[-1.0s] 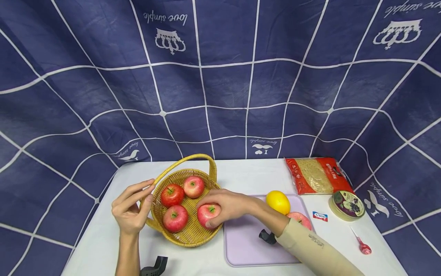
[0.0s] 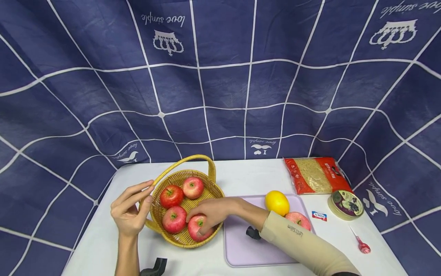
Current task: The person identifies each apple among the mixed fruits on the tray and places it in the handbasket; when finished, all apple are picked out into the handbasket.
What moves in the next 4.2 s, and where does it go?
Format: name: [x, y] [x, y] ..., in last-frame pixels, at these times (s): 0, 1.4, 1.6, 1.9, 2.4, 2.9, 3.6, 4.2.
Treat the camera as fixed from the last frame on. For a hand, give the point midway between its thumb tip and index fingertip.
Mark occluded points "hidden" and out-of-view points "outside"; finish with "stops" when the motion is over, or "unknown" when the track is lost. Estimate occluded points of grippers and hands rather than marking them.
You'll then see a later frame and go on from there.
pinkish-red apple: [199, 228] [191, 229] [189, 229] [186, 229] stops
right hand: [190, 232] [184, 232] [182, 231] [179, 231] [173, 230] [174, 230] [180, 226] [200, 220]

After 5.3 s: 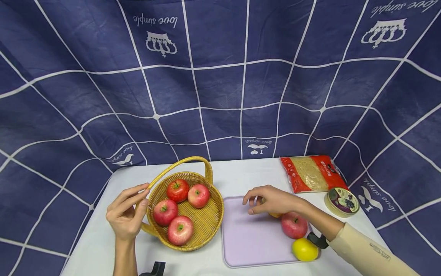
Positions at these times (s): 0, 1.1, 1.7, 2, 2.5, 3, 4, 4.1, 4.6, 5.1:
pinkish-red apple: [294, 225] [294, 225] [295, 224] [295, 224] [295, 224] [295, 224] [292, 225] [292, 225] [287, 226] [277, 227]
right hand: [244, 212] [288, 218] [289, 226] [289, 227] [288, 226] [288, 225] [286, 227] [285, 227] [280, 228] [270, 230]

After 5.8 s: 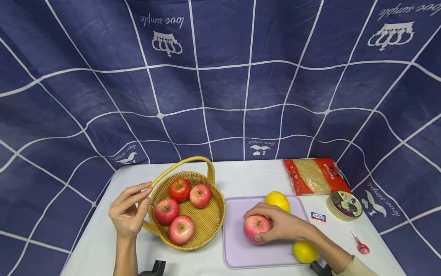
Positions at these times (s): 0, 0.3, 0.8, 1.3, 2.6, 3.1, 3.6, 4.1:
pinkish-red apple: [257, 228] [247, 227] [231, 225] [218, 222] [204, 225] [205, 224] [205, 223] hidden
right hand: [248, 232] [239, 230] [221, 228] [207, 226] [196, 232] stops

